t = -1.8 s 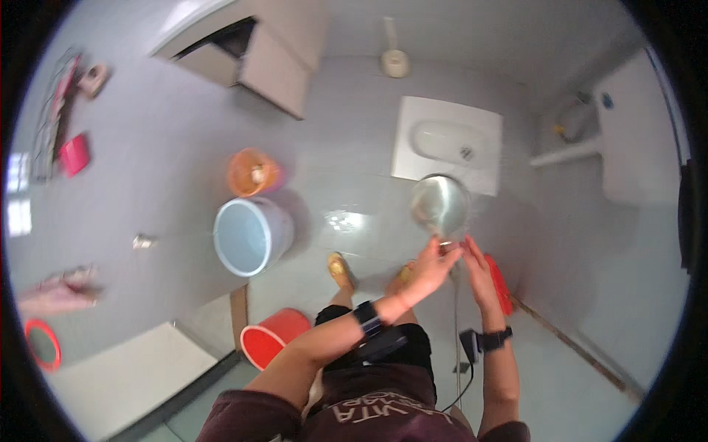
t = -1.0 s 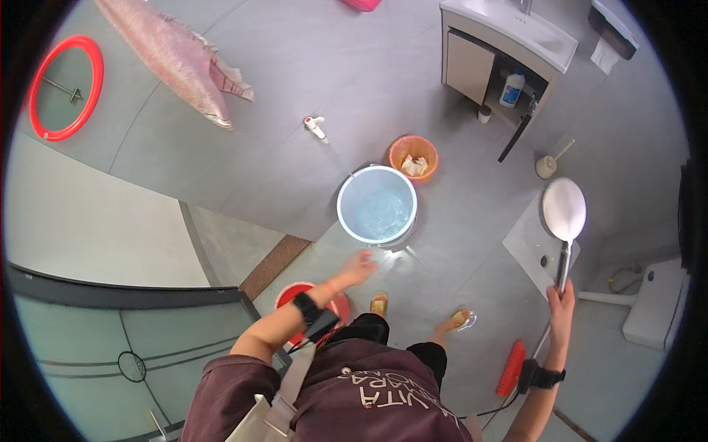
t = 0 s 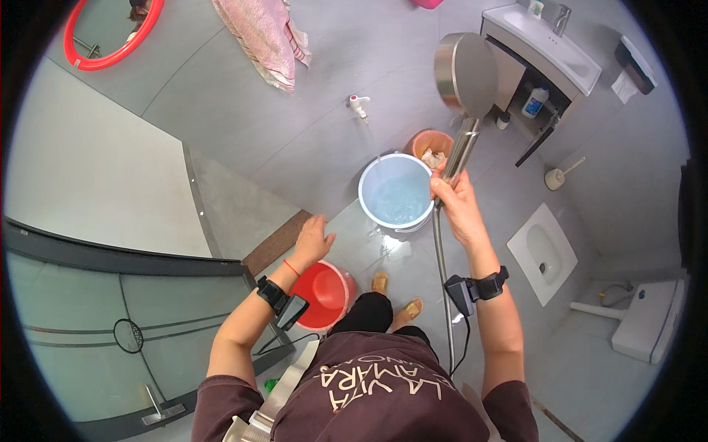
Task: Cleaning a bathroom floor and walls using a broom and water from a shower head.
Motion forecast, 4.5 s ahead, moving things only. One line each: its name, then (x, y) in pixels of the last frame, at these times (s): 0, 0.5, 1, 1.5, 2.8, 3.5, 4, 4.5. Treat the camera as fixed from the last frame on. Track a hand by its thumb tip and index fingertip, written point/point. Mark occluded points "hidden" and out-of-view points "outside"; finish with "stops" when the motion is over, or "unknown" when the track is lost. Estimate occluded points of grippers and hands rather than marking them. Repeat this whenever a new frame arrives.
chrome handheld shower head: (468, 86) (487, 104) (469, 108) (508, 93) (478, 101) (437, 112) (434, 116) (442, 116)
left hand: (330, 232)/(322, 213) (320, 134)/(324, 114) (315, 147)/(329, 132) (370, 100)/(369, 89) (374, 94)/(370, 67) (328, 139)/(336, 110) (284, 170)/(297, 147) (343, 105)/(349, 108)
right hand: (434, 177)/(438, 165) (436, 178)/(444, 168) (426, 178)/(432, 169) (442, 157)/(451, 148) (436, 165)/(441, 155) (415, 177)/(418, 169) (408, 185)/(412, 176) (412, 185)/(416, 175)

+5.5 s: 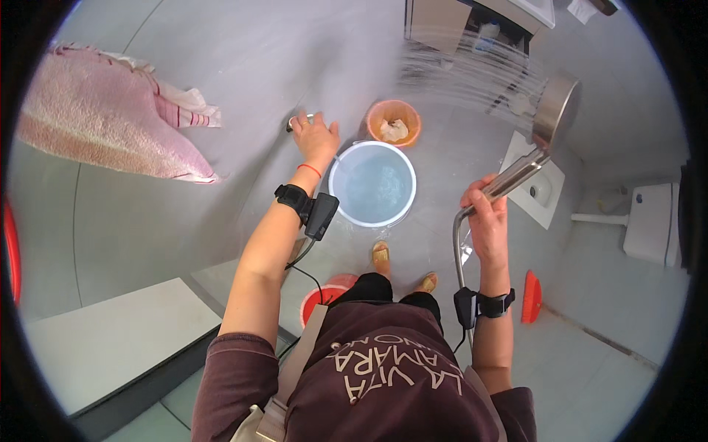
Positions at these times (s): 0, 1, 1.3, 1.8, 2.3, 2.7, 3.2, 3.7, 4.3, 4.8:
chrome handheld shower head: (554, 116) (429, 149) (458, 169) (546, 150) (585, 107) (595, 97) (578, 103) (575, 99) (587, 101) (639, 82)
white tap handle with red dot: (299, 120) (305, 113) (305, 114) (311, 115) (310, 110) stops
left hand: (332, 122)/(315, 108) (322, 132)/(315, 109) (319, 135)/(312, 111) (336, 131)/(315, 106) (502, 118)/(498, 98) (522, 88)/(518, 68) (527, 80)/(522, 58) (529, 90)/(526, 76) (537, 74)/(541, 79) (438, 108)/(439, 113)
right hand: (473, 192)/(480, 178) (430, 218)/(433, 211) (466, 226)/(470, 219) (541, 202)/(545, 202) (578, 158)/(582, 160) (582, 138)/(583, 135) (572, 143)/(575, 143) (571, 140)/(571, 136) (579, 140)/(581, 137) (616, 115)/(616, 112)

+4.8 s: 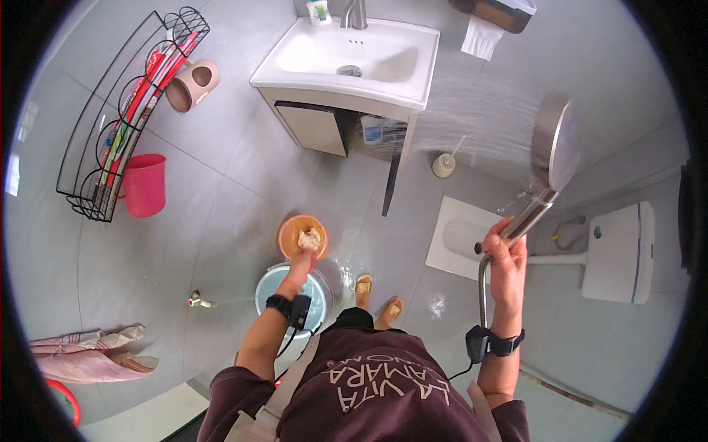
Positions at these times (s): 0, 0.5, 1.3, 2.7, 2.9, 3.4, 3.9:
chrome handheld shower head: (554, 150) (543, 175) (659, 296) (575, 306) (559, 303) (481, 296) (478, 314)
left hand: (314, 244)/(318, 248) (300, 291)/(300, 292) (314, 264)/(312, 263) (309, 343)/(309, 342) (316, 357)/(316, 355) (299, 377)/(293, 370) (211, 295)/(191, 280)
right hand: (496, 237)/(500, 226) (502, 251)/(508, 253) (604, 315)/(609, 311) (536, 347)/(539, 342) (523, 350)/(526, 347) (471, 356)/(473, 348) (457, 374)/(459, 366)

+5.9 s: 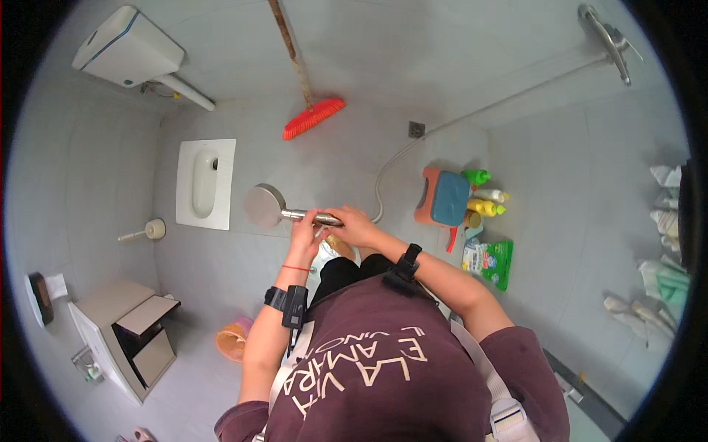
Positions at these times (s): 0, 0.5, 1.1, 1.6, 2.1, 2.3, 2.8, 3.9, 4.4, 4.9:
chrome handheld shower head: (271, 208) (265, 166) (400, 141) (417, 142) (430, 137) (442, 132) (427, 120) (444, 202) (447, 203) (431, 198)
left hand: (314, 208)/(312, 207) (300, 193)/(294, 189) (404, 181)/(403, 175) (425, 184)/(423, 178) (431, 180)/(429, 172) (439, 177)/(437, 170) (441, 162)/(437, 154) (345, 179)/(334, 179) (315, 205)/(302, 200) (343, 206)/(332, 201)
right hand: (335, 228)/(328, 210) (441, 267)/(443, 259) (450, 257)/(450, 254) (470, 123)/(461, 124) (490, 114)/(484, 113) (583, 141)/(586, 135) unknown

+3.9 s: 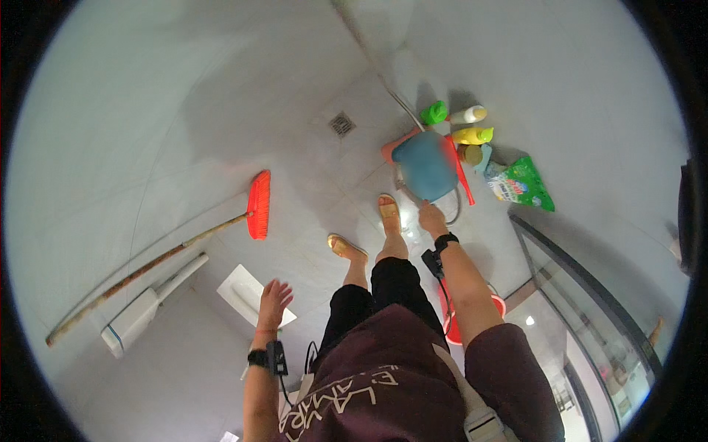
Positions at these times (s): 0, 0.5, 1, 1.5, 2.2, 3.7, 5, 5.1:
chrome handheld shower head: (409, 182) (428, 163) (407, 174) (421, 159) (419, 167) stops
red broom with wooden handle: (177, 250) (177, 250) (177, 250) (177, 250) (177, 250) (165, 232) (279, 156) (286, 178)
left hand: (277, 281)/(278, 278) (282, 305)/(277, 302) (298, 293)/(294, 289) (305, 299)/(302, 296) (268, 300)/(261, 294) (87, 269)/(101, 283) (152, 187)/(160, 202) (161, 226)/(168, 241)
right hand: (419, 210)/(423, 199) (425, 204)/(431, 198) (429, 198)/(437, 196) (426, 194)/(440, 184) (436, 197)/(452, 187) (210, 227)/(221, 235) (313, 112)/(318, 117) (308, 137)/(314, 141)

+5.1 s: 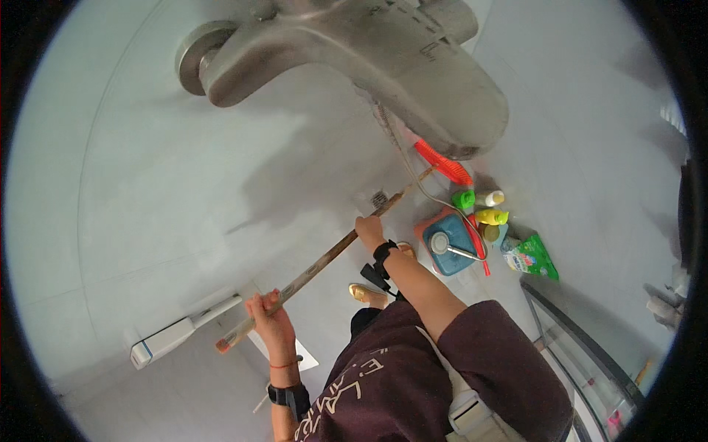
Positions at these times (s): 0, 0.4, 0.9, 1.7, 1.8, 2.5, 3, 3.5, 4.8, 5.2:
red broom with wooden handle: (334, 253) (337, 254) (340, 262) (306, 327) (302, 335) (315, 361) (259, 406) (317, 379) (259, 405) (238, 407)
left hand: (253, 295)/(257, 306) (259, 296)/(259, 305) (267, 319)/(265, 327) (236, 431)/(248, 437) outside outside outside outside outside outside
right hand: (357, 223)/(362, 227) (365, 214)/(368, 218) (359, 224)/(366, 229) (302, 316)/(306, 319) (298, 324)/(302, 327) (330, 324)/(330, 321) (263, 395)/(265, 395) (332, 340)/(331, 338) (262, 382)/(264, 382) (243, 390)/(247, 391)

